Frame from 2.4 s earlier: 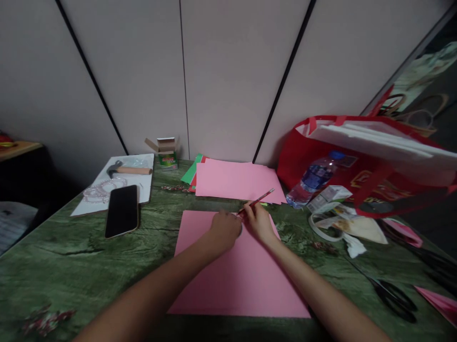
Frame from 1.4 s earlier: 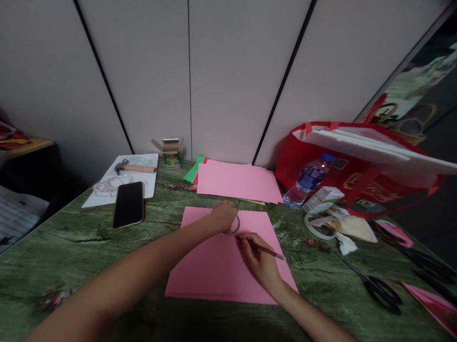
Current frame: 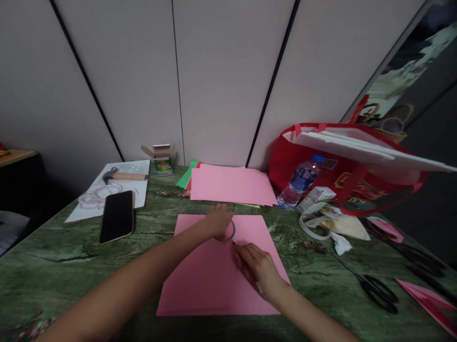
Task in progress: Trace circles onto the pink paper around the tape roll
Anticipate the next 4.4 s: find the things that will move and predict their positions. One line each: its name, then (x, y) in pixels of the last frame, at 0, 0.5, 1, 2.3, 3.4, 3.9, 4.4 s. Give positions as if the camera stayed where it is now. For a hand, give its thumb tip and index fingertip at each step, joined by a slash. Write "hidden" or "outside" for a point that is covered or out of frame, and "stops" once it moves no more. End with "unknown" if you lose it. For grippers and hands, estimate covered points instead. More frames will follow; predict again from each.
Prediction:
red pencil: (246, 265) (276, 256) (260, 259) (267, 251) (239, 197) (234, 197) (222, 205)
thin tape roll: (225, 229) (225, 228) (209, 200) (240, 230) stops
pink paper sheets: (224, 260) (224, 260) (209, 263) stops
left hand: (221, 242)/(229, 223) (224, 242)/(235, 213) (212, 215)/(206, 180) (232, 249)/(240, 244) (247, 247)/(254, 233) stops
right hand: (240, 255)/(230, 248) (266, 249)/(262, 233) (253, 254)/(247, 236) (258, 241)/(254, 231) (232, 200)/(232, 208) (228, 200)/(229, 209) (219, 212)/(222, 218)

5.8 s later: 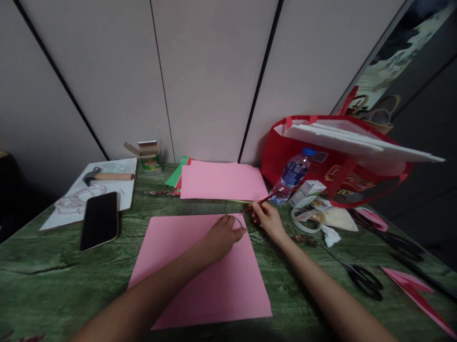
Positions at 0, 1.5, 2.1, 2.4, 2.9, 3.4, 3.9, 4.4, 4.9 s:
red pencil: (262, 200) (237, 277) (218, 259) (229, 272) (261, 279) (269, 262) (269, 268) (270, 270) (273, 268)
thin tape roll: (231, 228) (232, 229) (232, 230) (231, 229) (232, 229) (231, 229) (233, 238) (232, 260) (242, 272)
left hand: (233, 237)/(244, 231) (230, 239)/(244, 231) (231, 238)/(243, 230) (229, 238)/(243, 230) (230, 239)/(242, 232) (229, 239)/(232, 233) (224, 250)/(225, 254) (225, 281)/(227, 277) (240, 298)/(232, 291)
right hand: (252, 203)/(249, 208) (232, 268)/(220, 257) (225, 255)/(213, 240) (232, 267)/(219, 257) (257, 271)/(240, 261) (263, 262)/(251, 247) (263, 270)/(255, 269) stops

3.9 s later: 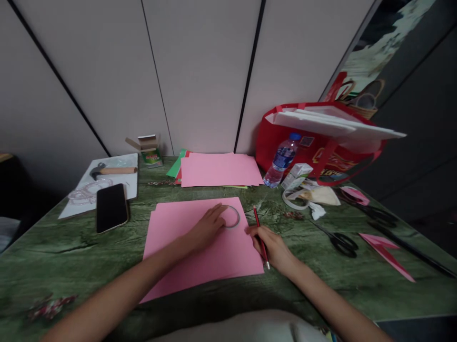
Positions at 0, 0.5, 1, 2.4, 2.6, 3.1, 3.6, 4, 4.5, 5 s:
red pencil: (261, 237) (261, 239) (263, 236) (241, 206) (240, 205) (237, 205) (253, 206) (271, 217) (248, 201) (226, 203)
thin tape roll: (229, 217) (229, 233) (237, 242) stops
left hand: (222, 226)/(223, 230) (223, 250)/(225, 247) (237, 261)/(230, 257) (238, 260)/(240, 247) (237, 260)/(239, 247) (236, 260)/(236, 251) (237, 260)/(237, 249) (238, 258)/(241, 248) (246, 256)/(245, 247) (246, 257)/(246, 247)
right hand: (255, 240)/(249, 239) (257, 240)/(247, 237) (255, 238)/(249, 236) (232, 206)/(235, 217) (230, 206)/(235, 217) (228, 205)/(233, 216) (243, 205)/(247, 217) (257, 217)/(260, 228) (238, 203)/(242, 214) (219, 207)/(227, 216)

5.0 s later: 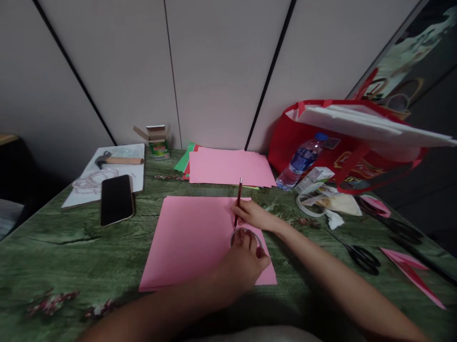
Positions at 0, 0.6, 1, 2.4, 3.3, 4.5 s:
red pencil: (238, 203) (225, 219) (343, 253) (279, 301) (297, 244) (259, 243)
thin tape roll: (246, 246) (246, 247) (248, 248) (248, 249) (248, 248) (255, 228)
pink paper sheets: (208, 239) (208, 239) (208, 239) (208, 239) (208, 239) (224, 223)
left hand: (257, 264)/(258, 252) (253, 264)/(257, 253) (246, 254)/(261, 253) (252, 242)/(259, 254) (252, 245)/(260, 252) unknown
right hand: (230, 207)/(238, 217) (218, 227)/(227, 232) (322, 242)/(313, 242) (263, 291)/(250, 287) (285, 243)/(280, 253) (246, 262)/(245, 238)

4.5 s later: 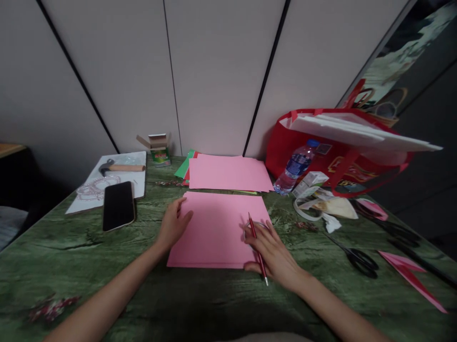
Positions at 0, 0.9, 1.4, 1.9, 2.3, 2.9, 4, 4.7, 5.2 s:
red pencil: (257, 247) (237, 248) (269, 229) (269, 232) (252, 197) (229, 199) (247, 202) (266, 217) (277, 241)
thin tape roll: (253, 233) (228, 231) (231, 233) stops
right hand: (245, 266)/(243, 243) (231, 242)/(230, 244) (260, 229)/(257, 222) (265, 230)/(257, 223) (243, 195)/(235, 197) (222, 198)/(222, 210) (240, 200)/(241, 213) (257, 215)/(254, 225) (266, 236)/(263, 245)

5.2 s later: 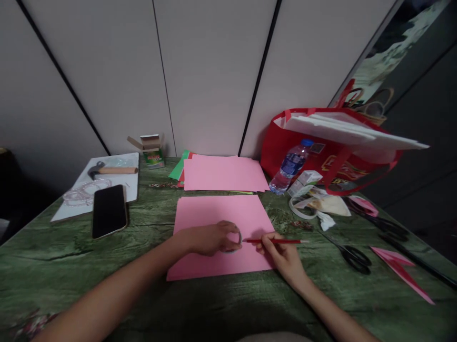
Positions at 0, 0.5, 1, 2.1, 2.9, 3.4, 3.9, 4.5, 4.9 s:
red pencil: (273, 241) (268, 269) (255, 279) (241, 292) (233, 291) (254, 193) (205, 216) (232, 189) (235, 205)
left hand: (221, 245)/(236, 256) (225, 246)/(238, 251) (226, 246)/(234, 251) (225, 247)/(238, 246) (225, 249)/(237, 245) (223, 246)/(235, 252) (230, 255)/(240, 245) (231, 253)/(238, 245) (232, 260)/(232, 248)
right hand: (263, 237)/(259, 246) (254, 267)/(248, 268) (246, 277)/(235, 270) (233, 283)/(225, 278) (228, 282)/(222, 280) (248, 193)/(248, 201) (201, 218)/(207, 225) (226, 190)/(224, 198) (237, 212)/(225, 201)

